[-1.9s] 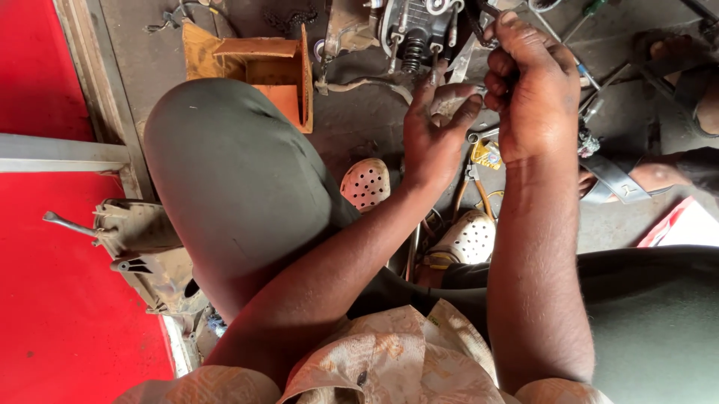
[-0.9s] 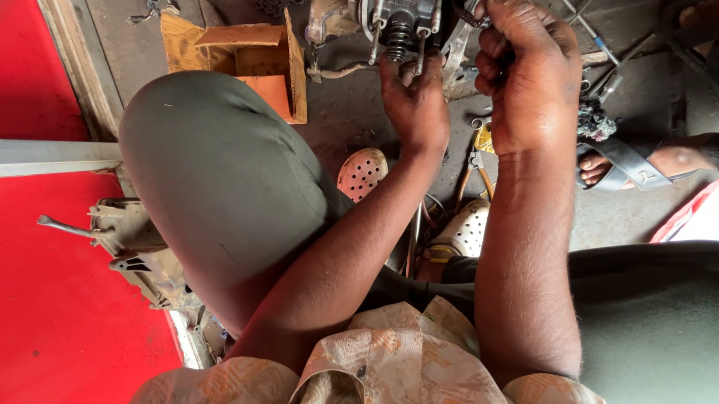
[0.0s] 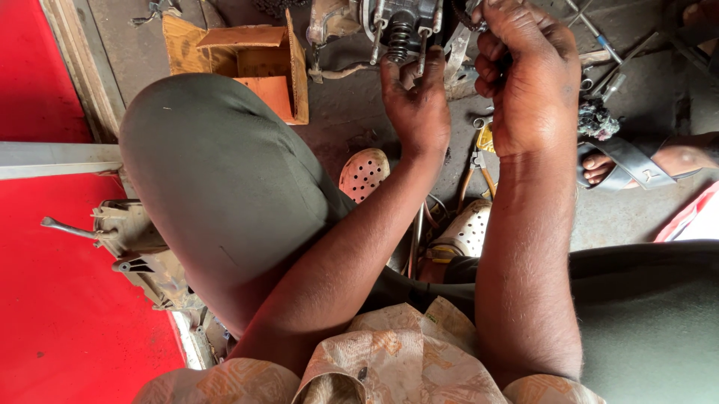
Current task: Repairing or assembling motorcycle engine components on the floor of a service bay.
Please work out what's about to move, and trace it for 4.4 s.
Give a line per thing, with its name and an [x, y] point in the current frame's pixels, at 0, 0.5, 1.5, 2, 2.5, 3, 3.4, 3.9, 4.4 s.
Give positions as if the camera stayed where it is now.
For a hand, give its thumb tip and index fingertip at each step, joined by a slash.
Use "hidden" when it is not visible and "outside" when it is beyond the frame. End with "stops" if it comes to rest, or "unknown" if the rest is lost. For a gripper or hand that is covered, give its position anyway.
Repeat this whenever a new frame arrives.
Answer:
metal timing chain: [469, 18] [453, 19] [453, 32] [445, 30] [441, 18] stops
left hand: [436, 53]/[418, 47] [416, 66]/[414, 46] [423, 88]/[417, 78] [431, 83]/[422, 75] [435, 92]/[423, 83] [521, 265]/[511, 246] [420, 280]/[429, 240] [428, 269]/[444, 227] [428, 268]/[437, 229]
right hand: [499, 5]/[485, 28] [458, 58]/[449, 69] [465, 38]/outside [473, 41]/outside [508, 58]/[505, 52] [491, 52]/[400, 101] [420, 69]/[314, 86] [440, 52]/[336, 53] [439, 51]/[347, 40]

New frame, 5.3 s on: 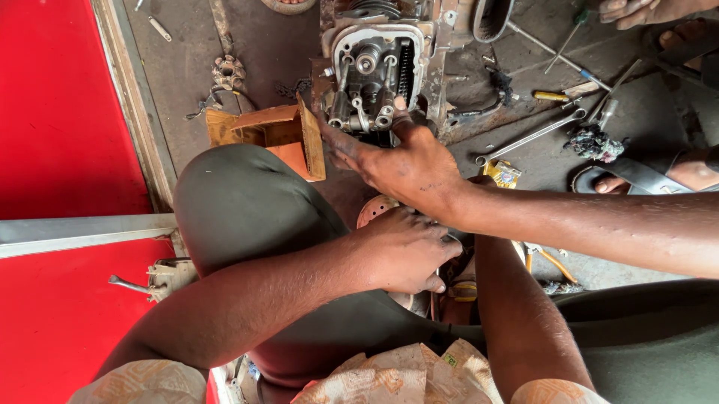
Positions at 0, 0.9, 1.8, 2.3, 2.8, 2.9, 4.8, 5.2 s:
left hand: [436, 293]/[445, 252] [434, 282]/[445, 244] [434, 245]/[440, 214] [327, 88]/[353, 48] [343, 97]/[357, 52] [345, 94]/[357, 51] unknown
right hand: [403, 116]/[321, 125] [448, 205]/[400, 207] [415, 75]/[374, 68] [378, 116]/[360, 90] [421, 105]/[383, 92] [441, 98]/[397, 81] [503, 167]/[508, 162] [481, 170]/[489, 160]

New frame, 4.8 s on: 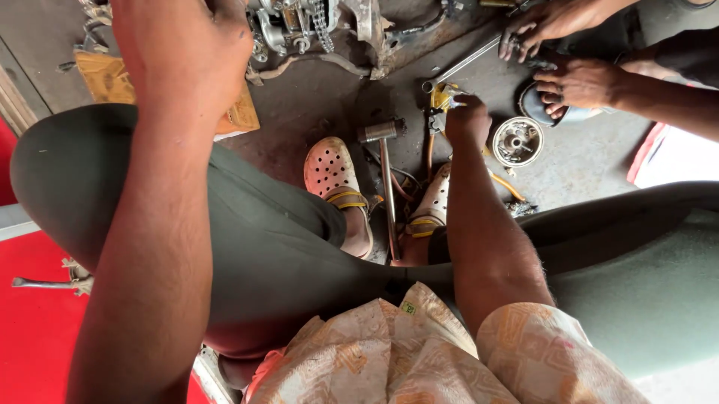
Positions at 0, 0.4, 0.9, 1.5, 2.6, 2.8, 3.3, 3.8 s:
small steel rocker arm with adjuster screw: hidden [444, 102] [481, 78] [453, 142] [447, 163] [462, 176] [465, 187] [463, 201]
right hand: [454, 102]/[459, 95] [432, 108]/[440, 96] [505, 84]/[470, 96] [462, 142]/[474, 114] [472, 163]/[485, 141] [478, 179]/[496, 152] [480, 169]/[501, 160] [500, 194]/[504, 160]

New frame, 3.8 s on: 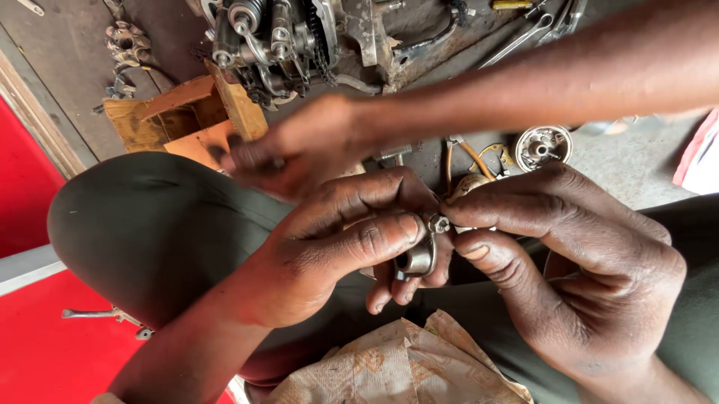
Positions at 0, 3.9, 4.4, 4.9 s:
small steel rocker arm with adjuster screw: [425, 245] [388, 163] [391, 184] [371, 157]
left hand: [411, 219]/[428, 247] [377, 165]/[370, 155] [391, 204]/[386, 176] [370, 170]/[368, 164]
right hand: [461, 236]/[462, 201] [333, 82]/[281, 77] outside/[361, 35] [486, 47]/[443, 45]

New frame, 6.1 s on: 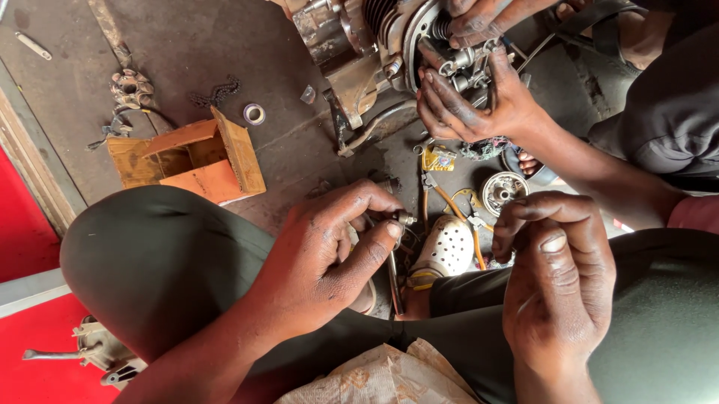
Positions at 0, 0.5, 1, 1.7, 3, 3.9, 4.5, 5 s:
right hand: [482, 40]/[426, 87] [550, 225]/[525, 213] [535, 223]/[512, 213] [498, 224]/[491, 212] [483, 231]/[480, 206] [481, 234]/[480, 206] stops

